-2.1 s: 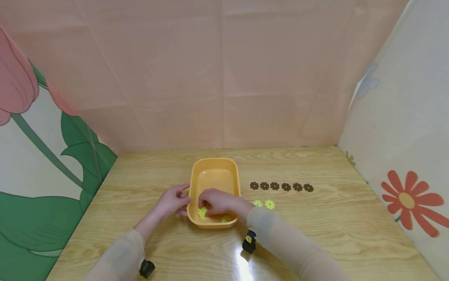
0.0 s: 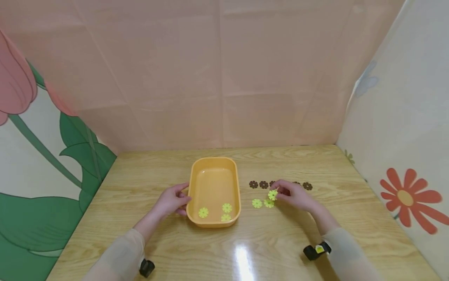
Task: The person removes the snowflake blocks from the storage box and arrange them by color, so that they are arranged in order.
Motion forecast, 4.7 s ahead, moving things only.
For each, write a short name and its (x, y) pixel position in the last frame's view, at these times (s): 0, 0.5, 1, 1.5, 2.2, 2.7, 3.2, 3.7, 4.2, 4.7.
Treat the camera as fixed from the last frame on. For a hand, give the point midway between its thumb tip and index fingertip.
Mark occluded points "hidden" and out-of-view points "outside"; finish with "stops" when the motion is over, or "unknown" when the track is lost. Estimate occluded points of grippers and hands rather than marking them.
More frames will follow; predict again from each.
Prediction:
yellow snowflake block: (273, 195) (281, 202) stops
right hand: (281, 193) (291, 201) (290, 201) (290, 202) (252, 187) (218, 203) (210, 212) (211, 215) stops

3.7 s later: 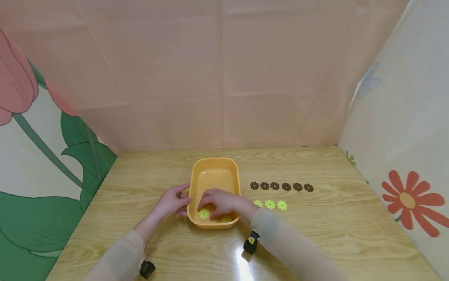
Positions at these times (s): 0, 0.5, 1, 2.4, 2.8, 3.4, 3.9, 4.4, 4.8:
yellow snowflake block: (204, 214) (204, 214) (206, 216) (265, 193) (292, 201) (293, 204) stops
right hand: (212, 216) (213, 216) (214, 217) (273, 194) (301, 201) (302, 203) (301, 205) (295, 199) (269, 194)

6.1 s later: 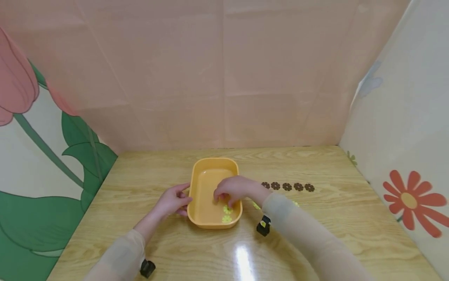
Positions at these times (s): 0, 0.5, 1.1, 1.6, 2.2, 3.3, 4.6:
yellow snowflake block: (227, 209) (222, 208) (217, 205) (217, 205) (215, 204) (275, 188) (307, 206)
right hand: (232, 206) (228, 205) (225, 206) (225, 205) (223, 201) (286, 186) (317, 203)

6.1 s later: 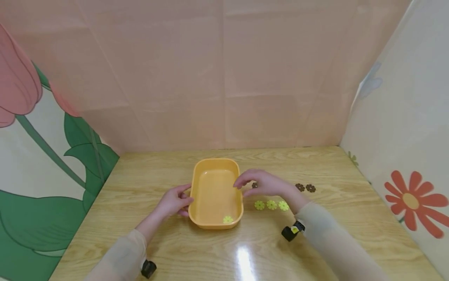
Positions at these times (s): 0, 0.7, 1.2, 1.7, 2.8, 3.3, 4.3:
yellow snowflake block: (228, 219) (228, 219) (228, 219) (221, 216) (219, 213) (215, 210) (295, 196)
right hand: (247, 192) (227, 214) (230, 218) (225, 214) (229, 214) (223, 211) (303, 196)

